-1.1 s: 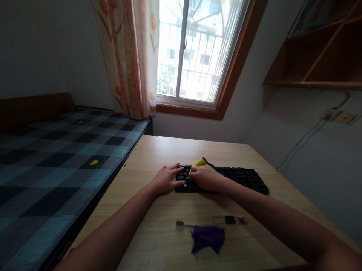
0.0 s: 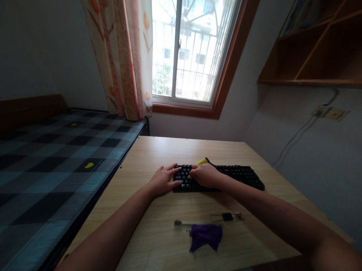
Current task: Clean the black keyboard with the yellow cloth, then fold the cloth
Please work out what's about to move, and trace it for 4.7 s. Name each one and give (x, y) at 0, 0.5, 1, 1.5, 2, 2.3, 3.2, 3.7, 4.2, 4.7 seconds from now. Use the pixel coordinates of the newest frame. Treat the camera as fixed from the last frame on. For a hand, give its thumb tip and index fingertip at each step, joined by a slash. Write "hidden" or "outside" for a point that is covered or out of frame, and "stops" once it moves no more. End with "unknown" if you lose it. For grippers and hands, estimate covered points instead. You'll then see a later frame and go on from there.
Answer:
yellow cloth with black edge: (201, 164) (205, 164) (207, 164) (205, 169) (211, 163) (212, 163) (216, 164) (215, 162) (210, 172) (222, 164)
left hand: (181, 182)/(182, 168) (181, 182)/(182, 168) (181, 181)/(182, 168) (180, 180)/(184, 167) (196, 186)/(199, 171) stops
right hand: (194, 176)/(195, 179) (199, 174)/(200, 176) (199, 176)/(200, 179) (206, 171)/(204, 172) (202, 175)/(200, 177) (203, 176)/(200, 179) (208, 172)/(206, 175) (208, 175)/(206, 179) (213, 172)/(210, 176) (209, 175)/(206, 178)

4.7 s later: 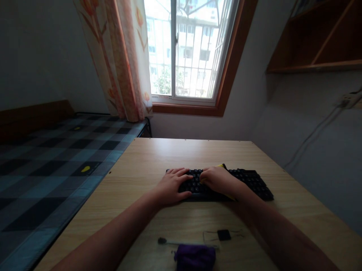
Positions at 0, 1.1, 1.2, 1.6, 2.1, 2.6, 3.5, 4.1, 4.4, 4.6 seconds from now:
yellow cloth with black edge: (219, 169) (223, 170) (223, 171) (224, 189) (244, 190) (231, 183) (239, 189) (233, 174) (246, 192) (241, 192)
right hand: (204, 182)/(202, 186) (210, 182)/(206, 185) (211, 184)/(206, 187) (212, 184)/(206, 188) (226, 171)/(220, 171) (214, 185)/(210, 186) (227, 170)/(224, 170) (220, 182)/(219, 186) (229, 172)/(227, 173) (225, 180)/(222, 182)

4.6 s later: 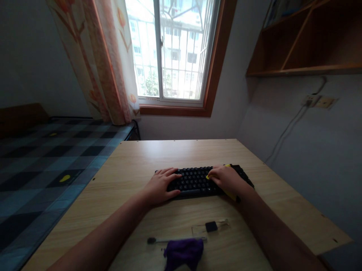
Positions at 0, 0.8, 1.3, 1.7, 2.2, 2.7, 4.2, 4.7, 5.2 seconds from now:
yellow cloth with black edge: (226, 187) (231, 190) (247, 184) (239, 173) (269, 180) (252, 175) (252, 174) (255, 175) (257, 181)
right hand: (212, 177)/(209, 180) (217, 178)/(215, 181) (237, 162)/(235, 162) (225, 178)/(223, 177) (268, 161)/(265, 159) (238, 175)/(235, 174) (243, 177)/(238, 178) (246, 177)/(240, 176) (249, 174)/(243, 172)

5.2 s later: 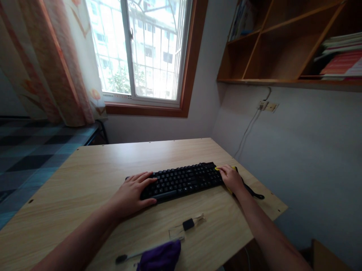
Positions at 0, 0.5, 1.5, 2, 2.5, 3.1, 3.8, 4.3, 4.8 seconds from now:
yellow cloth with black edge: (228, 175) (230, 173) (227, 171) (229, 172) (224, 171) (222, 170) (220, 169) (219, 171) (217, 172)
right hand: (221, 170)/(217, 169) (224, 175)/(219, 174) (223, 174)/(218, 172) (220, 175)/(217, 174) (218, 176)/(215, 177) (216, 175)/(212, 174) (212, 175)/(209, 176) (211, 177)/(209, 180) unknown

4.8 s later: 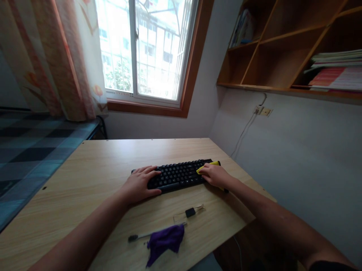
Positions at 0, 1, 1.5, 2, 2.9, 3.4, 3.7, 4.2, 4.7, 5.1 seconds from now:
yellow cloth with black edge: (215, 168) (210, 171) (208, 167) (211, 181) (214, 181) (213, 184) (204, 187) (198, 189) (206, 182) (196, 186)

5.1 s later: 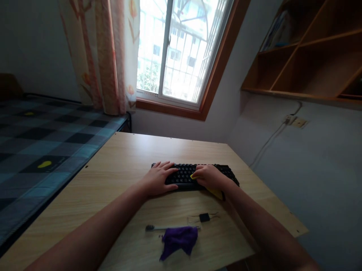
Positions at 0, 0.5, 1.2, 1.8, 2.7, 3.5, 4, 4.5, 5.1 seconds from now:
yellow cloth with black edge: (212, 190) (211, 188) (209, 187) (205, 190) (203, 188) (200, 187) (200, 187) (197, 187) (192, 186)
left hand: (177, 188)/(179, 170) (176, 189)/(178, 171) (157, 174)/(160, 169) (159, 160)/(153, 165) (162, 166)/(159, 167) stops
right hand: (198, 178)/(192, 178) (198, 182)/(192, 180) (198, 177)/(189, 177) (193, 182)/(189, 184) (190, 181)/(184, 182) (187, 179)/(181, 182) (187, 180)/(181, 183) (183, 182)/(180, 185) (177, 177)/(176, 181)

